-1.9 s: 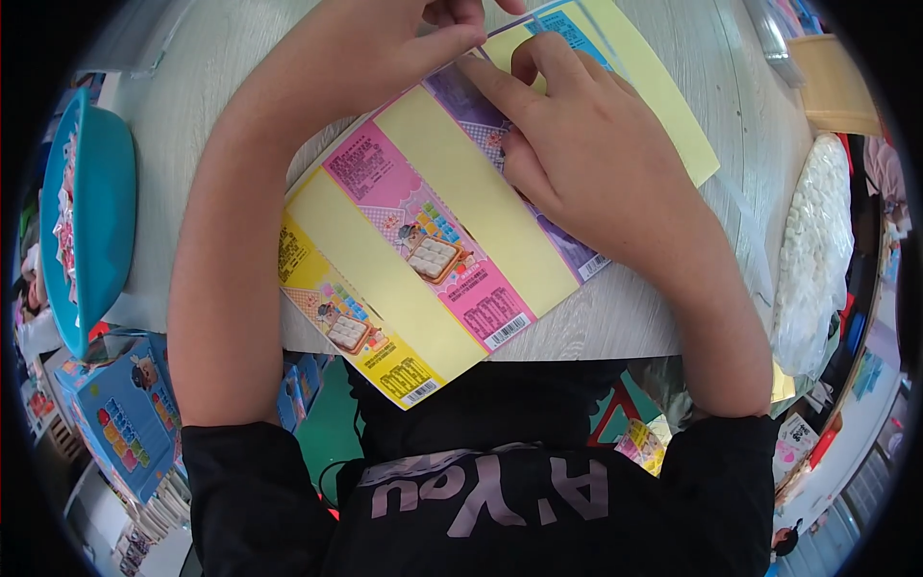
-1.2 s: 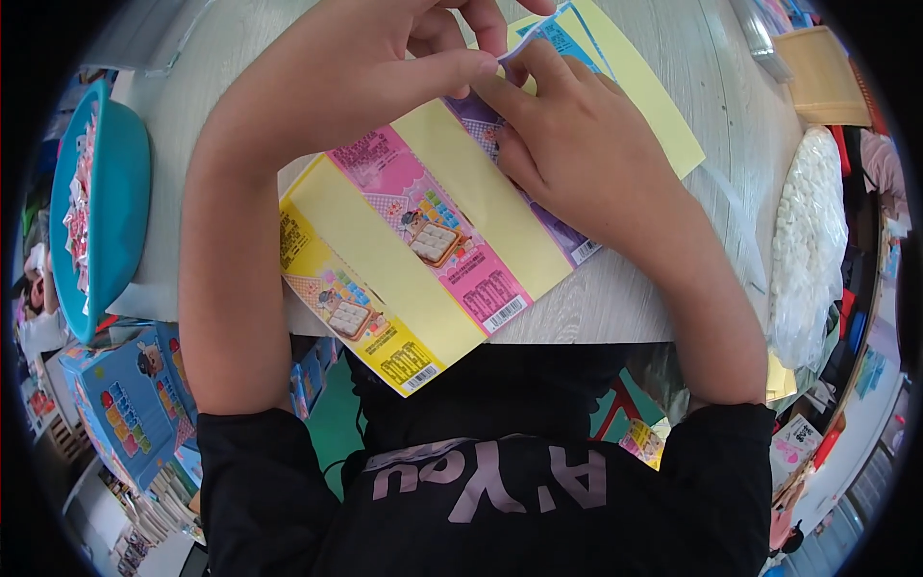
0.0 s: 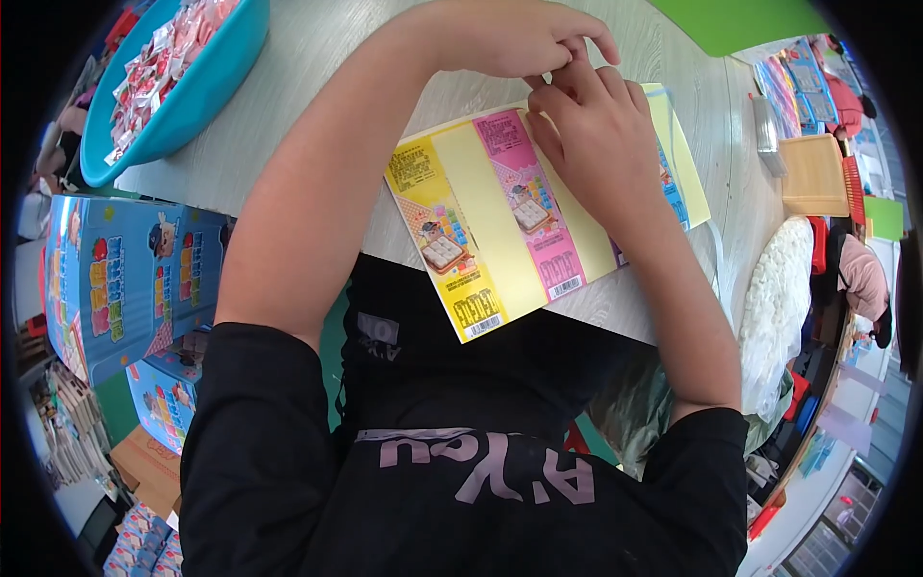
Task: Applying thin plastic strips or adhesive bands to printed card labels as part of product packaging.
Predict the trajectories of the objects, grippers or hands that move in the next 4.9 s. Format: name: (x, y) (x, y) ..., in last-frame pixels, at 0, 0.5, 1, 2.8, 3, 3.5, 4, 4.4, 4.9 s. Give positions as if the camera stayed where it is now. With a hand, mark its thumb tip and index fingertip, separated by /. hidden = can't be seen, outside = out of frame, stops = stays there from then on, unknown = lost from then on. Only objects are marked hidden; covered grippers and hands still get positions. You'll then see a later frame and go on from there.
printed label sheet with yellow backing: (545, 202) (549, 203) (548, 207) (547, 219) (547, 219) (554, 218) (557, 225) (561, 225) (567, 220)
web of thin trim strips: (548, 84) (537, 99) (508, 109) (488, 143) (491, 151) (503, 172) (497, 163) (501, 160) (511, 156)
left hand: (556, 64)/(602, 68) (521, 89)/(521, 66) (487, 109)/(489, 94) (422, 162)/(412, 135) (420, 161)/(414, 138) (414, 166)/(407, 147) (416, 160)/(410, 146) (425, 158)/(419, 144) (423, 155)/(415, 138)
right hand: (537, 116)/(541, 100) (541, 105)/(546, 96) (528, 108)/(529, 97) (541, 155)/(553, 141) (539, 172)/(550, 155) (539, 190)/(553, 175) (533, 177)/(547, 165) (533, 169)/(551, 159) (557, 162)/(578, 151)

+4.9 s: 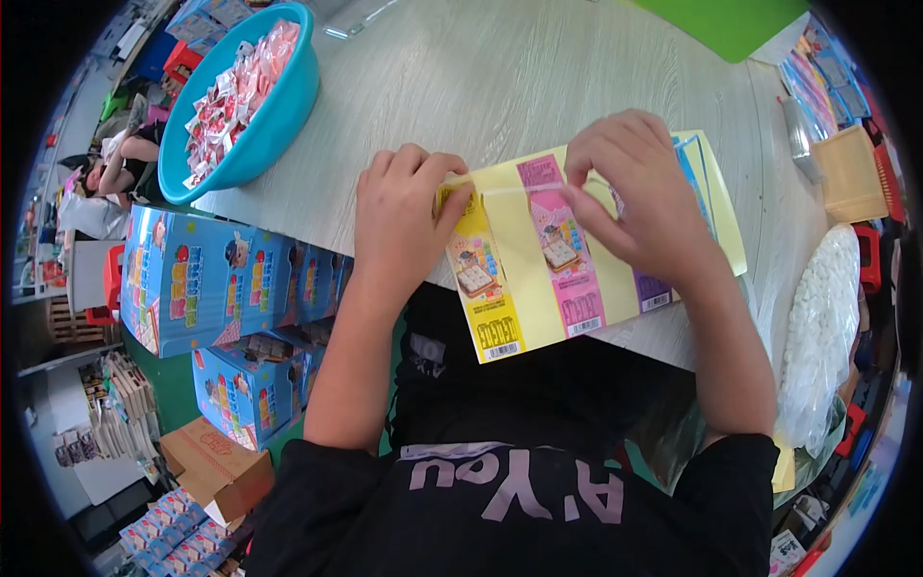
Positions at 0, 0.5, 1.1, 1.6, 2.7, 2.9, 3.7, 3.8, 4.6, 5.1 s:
printed label sheet with yellow backing: (588, 245) (581, 239) (568, 243) (580, 240) (612, 224) (628, 245) (589, 211) (588, 213) (579, 208) (574, 198)
web of thin trim strips: (534, 189) (545, 227) (568, 255) (601, 319) (675, 345) (676, 344) (658, 325) (659, 325) (645, 302) (644, 310)
left hand: (461, 191)/(453, 177) (461, 188)/(445, 183) (464, 240)/(444, 187) (454, 218)/(438, 177) (495, 192)/(488, 144) (608, 240)/(640, 194) (603, 202)/(629, 155) (604, 203)/(629, 158) (609, 213)/(628, 165) (606, 198)/(619, 153)
right hand: (570, 191)/(586, 179) (577, 241)/(588, 228) (611, 280)/(632, 271) (645, 352)/(675, 354) (684, 399)/(712, 402) (682, 392)/(710, 393) (694, 399)/(718, 403) (694, 400)/(716, 404) (579, 392)/(611, 342) (569, 351)/(564, 329)

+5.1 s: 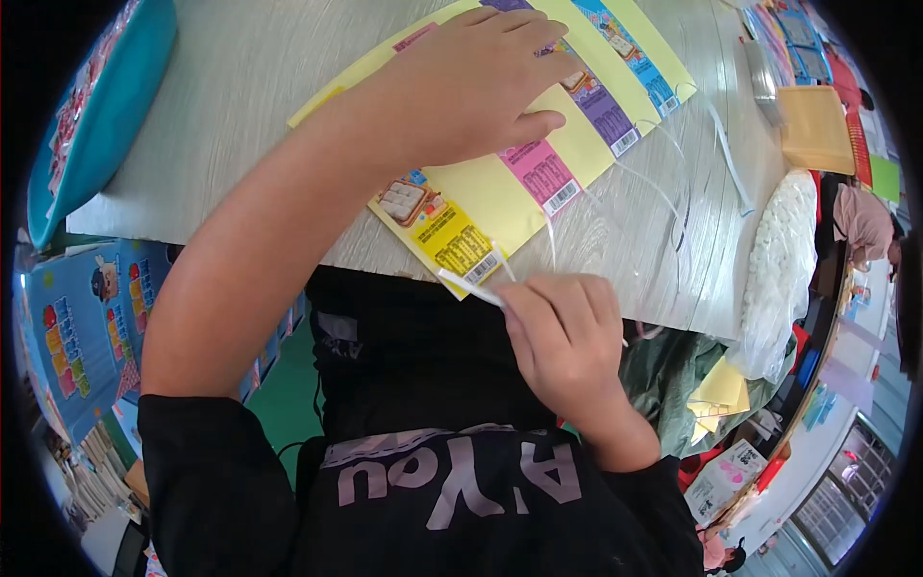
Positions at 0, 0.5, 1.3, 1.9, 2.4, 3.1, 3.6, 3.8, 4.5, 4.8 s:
printed label sheet with yellow backing: (508, 123) (507, 121) (524, 115) (526, 123) (521, 127) (527, 131) stops
web of thin trim strips: (606, 260) (607, 292) (633, 226) (633, 230) (618, 253) (631, 279) (617, 275) (618, 277) (613, 275) (619, 265)
left hand: (553, 123)/(568, 68) (541, 120)/(560, 61) (521, 104)/(555, 56) (518, 135)/(557, 72) (519, 141)/(560, 73) (516, 142)/(570, 80) (515, 134)/(581, 90) (513, 132)/(577, 90) (520, 135)/(576, 90) (504, 130)/(569, 85)
right hand: (515, 312)/(508, 291) (541, 368)/(539, 358) (558, 261)/(575, 242) (587, 237)/(601, 220) (621, 250)/(639, 243) (690, 231)/(696, 227) (679, 222)/(683, 218) (674, 236)/(680, 227) (669, 153)/(674, 148) (696, 225)/(697, 223)

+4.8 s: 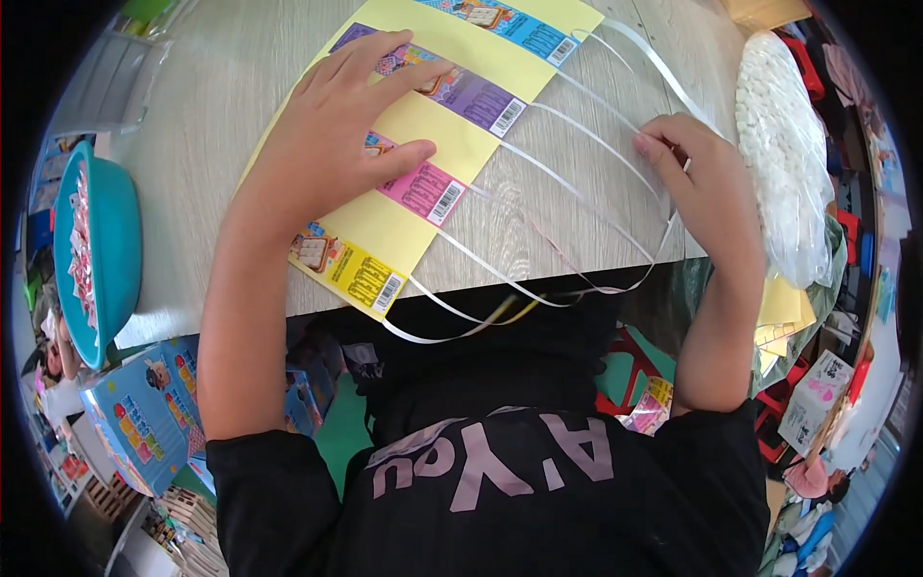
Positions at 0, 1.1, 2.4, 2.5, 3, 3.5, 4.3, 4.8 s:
printed label sheet with yellow backing: (425, 137) (442, 121) (425, 8) outside outside (441, 176) stops
web of thin trim strips: (577, 216) (589, 211) (549, 157) (505, 66) outside outside stops
white and blue edge strip: (666, 72) (666, 72) (686, 96) (681, 90) (652, 61) (620, 32) (615, 21) (613, 22)
left hand: (404, 142)/(437, 70) (396, 112)/(405, 56) outside unknown
right hand: (647, 139)/(654, 136) (660, 32)/(658, 35) outside unknown

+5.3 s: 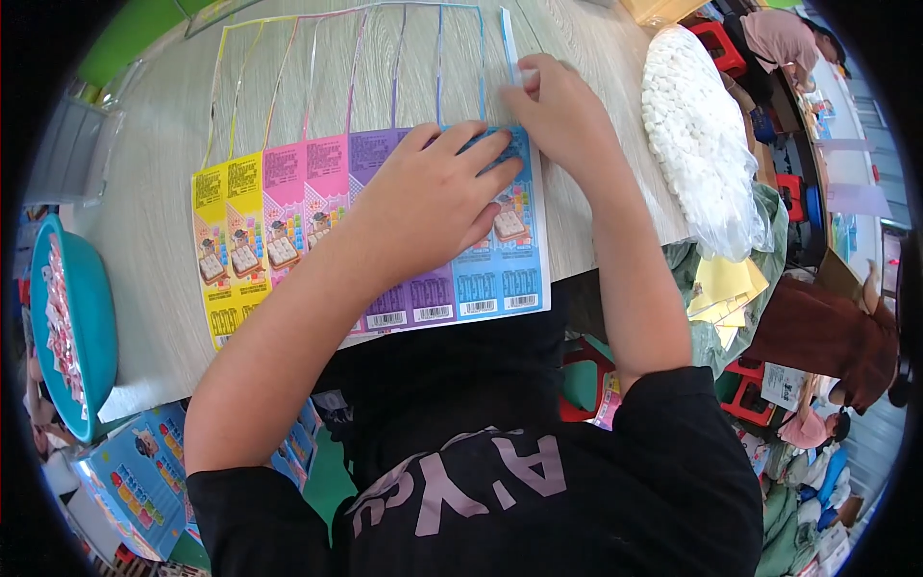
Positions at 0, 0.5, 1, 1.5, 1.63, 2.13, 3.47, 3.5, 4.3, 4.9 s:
white and blue edge strip: (512, 61) (517, 66) (527, 60) (598, 69) (590, 73) (543, 73) (519, 57) (524, 54) (560, 34) (548, 57)
left hand: (490, 203)/(507, 165) (490, 204)/(508, 167) (492, 203)/(509, 166) (491, 202)/(507, 164) (492, 203)/(509, 164) (488, 209)/(519, 171) (479, 228)/(517, 189) (479, 229)/(516, 189) (467, 247)/(514, 207) (462, 237)/(512, 199)
right hand: (512, 87)/(528, 60) (497, 23)/(518, 20) (545, 14)/(544, 15) (646, 21)/(647, 6) (629, 31)/(632, 16) (564, 97)/(547, 31) (513, 58)/(540, 59) (516, 56)/(541, 58) (528, 66)/(520, 36) (523, 84)/(515, 8)

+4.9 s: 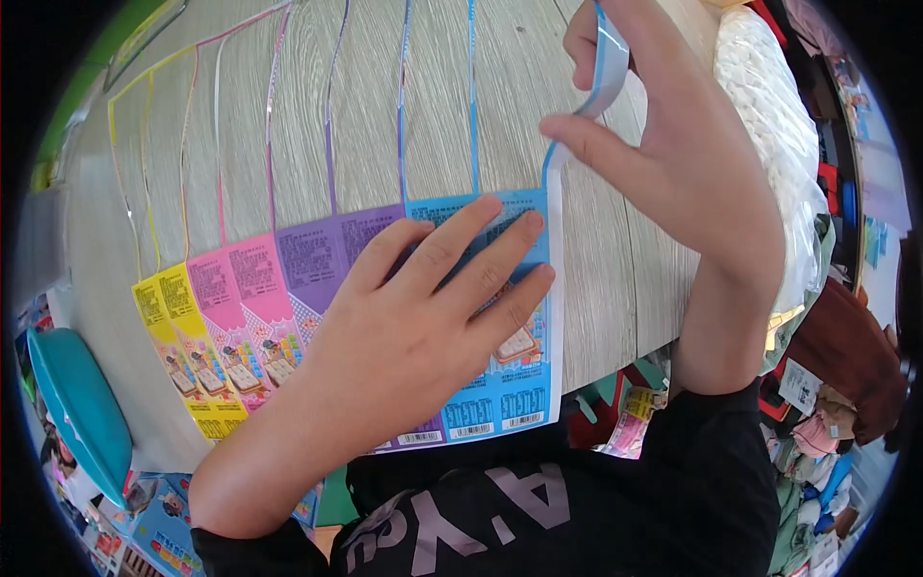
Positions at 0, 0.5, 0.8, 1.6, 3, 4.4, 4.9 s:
printed label sheet with yellow backing: (350, 329) (351, 327) (350, 328) (348, 330) (356, 336) (349, 327) (341, 306)
white and blue edge strip: (603, 87) (535, 128) (549, 148) (530, 178) (579, 148) (617, 158) (641, 254)
left hand: (459, 325)/(527, 277) (461, 326)/(528, 277) (462, 326)/(531, 274) (468, 332)/(535, 280) (488, 324)/(537, 271) (485, 287)/(523, 246) (530, 310)/(548, 255)
right hand: (549, 113)/outside (557, 167)/(521, 72) (565, 191)/(528, 137) (571, 188)/(573, 164) (588, 202)/(563, 154) (561, 224)/(541, 135) (581, 258)/(591, 145)

